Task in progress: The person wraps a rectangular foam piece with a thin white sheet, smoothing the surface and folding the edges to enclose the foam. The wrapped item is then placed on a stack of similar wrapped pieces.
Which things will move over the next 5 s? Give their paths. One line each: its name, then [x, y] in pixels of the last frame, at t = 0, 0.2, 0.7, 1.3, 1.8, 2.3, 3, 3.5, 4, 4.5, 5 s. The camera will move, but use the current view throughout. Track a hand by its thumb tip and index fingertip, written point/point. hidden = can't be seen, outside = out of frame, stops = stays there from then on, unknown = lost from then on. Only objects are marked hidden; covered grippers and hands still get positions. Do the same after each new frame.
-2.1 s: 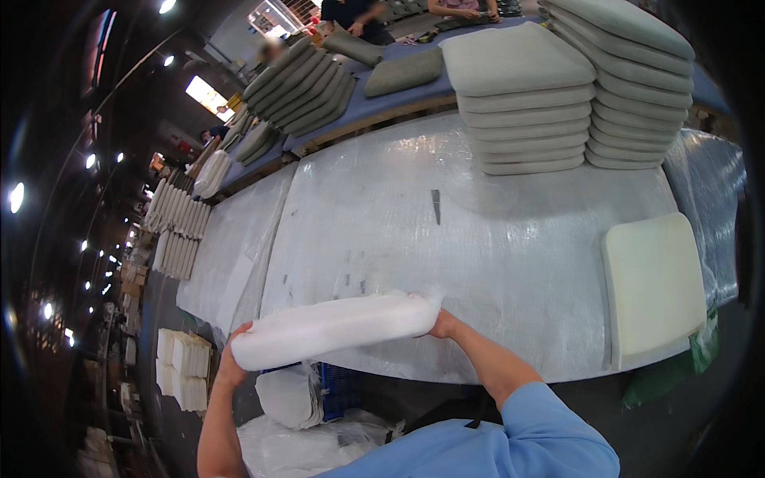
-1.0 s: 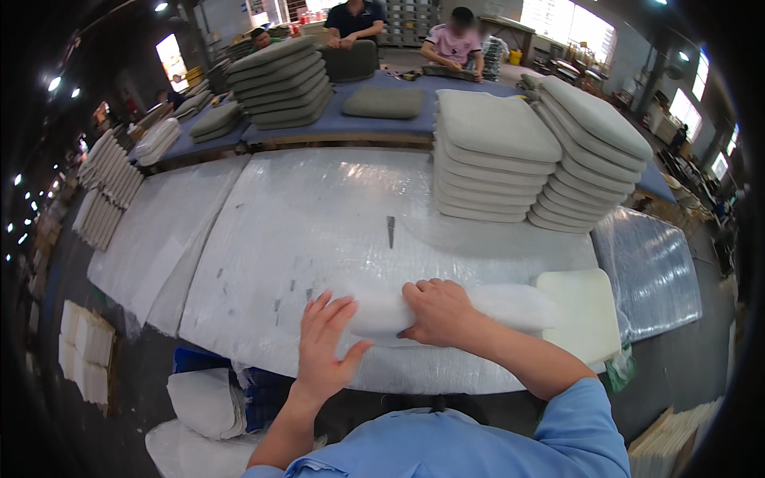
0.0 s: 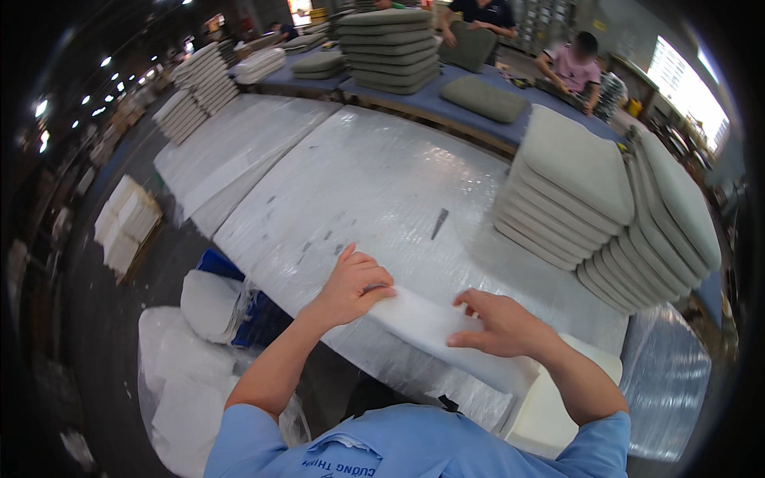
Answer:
foam cushion wrapped in white sheet: [445, 335] [433, 324] [413, 313] [411, 316] [416, 326] [440, 334] [421, 326] [421, 324] [430, 334] [429, 330] [441, 340]
left hand: [390, 293]/[390, 287] [362, 273]/[359, 249] [369, 277]/[380, 255] [381, 265]/[385, 266] [399, 294]/[354, 244] [398, 302]/[355, 246] [395, 303]/[351, 245] [392, 306]/[352, 246] [388, 301]/[388, 288] [408, 334]/[403, 293] [439, 345]/[432, 306]
right hand: [452, 338]/[464, 312] [405, 319]/[418, 289] [382, 287]/[398, 267] [370, 280]/[404, 276] [381, 272]/[397, 294] [408, 301]/[415, 310] [373, 276]/[379, 296] [384, 282]/[398, 294] [402, 302]/[425, 306] [402, 290]/[406, 309] [449, 310]/[454, 319]

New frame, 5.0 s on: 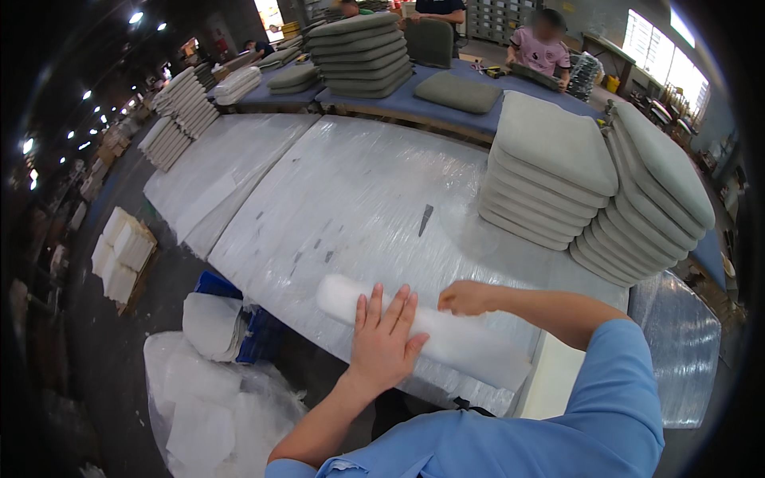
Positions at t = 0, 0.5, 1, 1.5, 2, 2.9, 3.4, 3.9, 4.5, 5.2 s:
foam cushion wrapped in white sheet: [424, 331] [423, 335] [416, 328] [416, 335] [425, 333] [435, 327] [417, 329] [412, 338] [408, 338] [416, 336]
left hand: [421, 335]/[408, 298] [438, 335]/[418, 299] [437, 328]/[426, 294] [462, 344]/[449, 304] [464, 342]/[453, 303] [455, 339]/[444, 299] [427, 332]/[382, 286] [401, 324]/[346, 285] [393, 317]/[340, 282] [392, 315]/[339, 278]
right hand: [429, 301]/[437, 310] [412, 306]/[407, 318] [445, 302]/[450, 313] [439, 317]/[436, 325] [468, 322]/[467, 331] [480, 312]/[475, 318] [392, 295]/[396, 306] [400, 301]/[400, 307] [377, 300]/[384, 304] [357, 295]/[362, 300]

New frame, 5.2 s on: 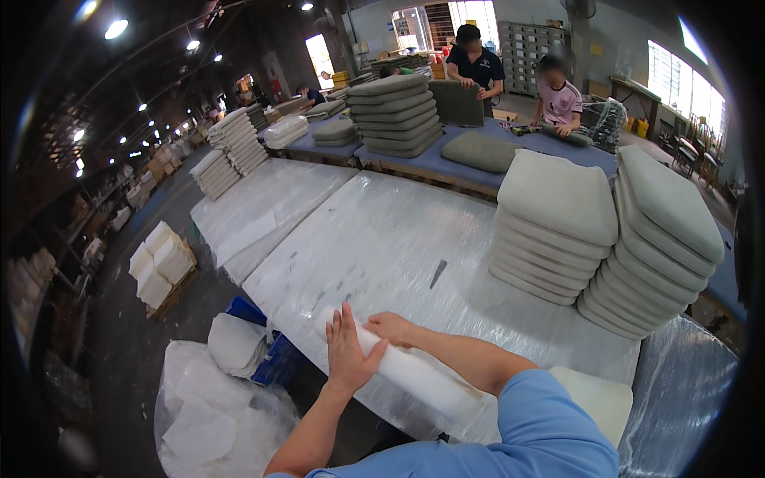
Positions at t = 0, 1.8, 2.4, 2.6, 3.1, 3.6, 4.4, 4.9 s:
foam cushion wrapped in white sheet: [404, 369] [386, 389] [403, 376] [387, 372] [431, 359] [429, 374] [415, 376] [370, 338]
small white sheet scrap: hidden hidden hidden [534, 383] outside outside hidden hidden
left hand: [381, 345]/[341, 308] [355, 360]/[311, 333] [371, 345]/[349, 320] [406, 358]/[401, 347] [415, 337]/[426, 311] [393, 364]/[409, 332] [394, 373]/[417, 341] [385, 391]/[403, 347]
right hand: [360, 327]/[366, 334] [332, 324]/[339, 329] [446, 329]/[446, 330] [536, 367]/[534, 367] outside outside outside [431, 390]/[446, 324]

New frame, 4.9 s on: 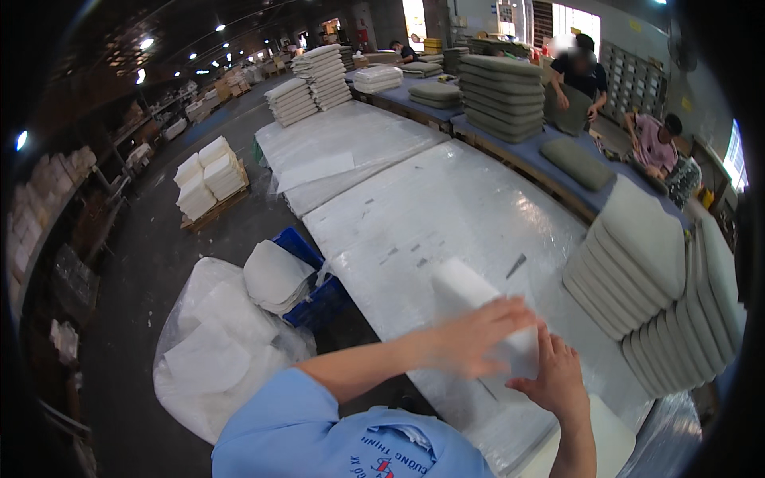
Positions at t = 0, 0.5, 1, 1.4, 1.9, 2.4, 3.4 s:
foam cushion wrapped in white sheet: [488, 317] [489, 317] [479, 333] [503, 319] [494, 353] [478, 358] [478, 358]
left hand: [497, 379]/[535, 338] [383, 338]/[393, 338] [362, 370]/[387, 390] [423, 352]/[427, 356] [428, 319]/[431, 322] [344, 409]/[354, 429] [343, 363]/[361, 359]
right hand: [520, 386]/[557, 324] [519, 356]/[543, 326] [517, 376]/[531, 352] [545, 356]/[559, 343] [531, 407]/[537, 405] [491, 455]/[500, 459] [474, 462]/[475, 463]

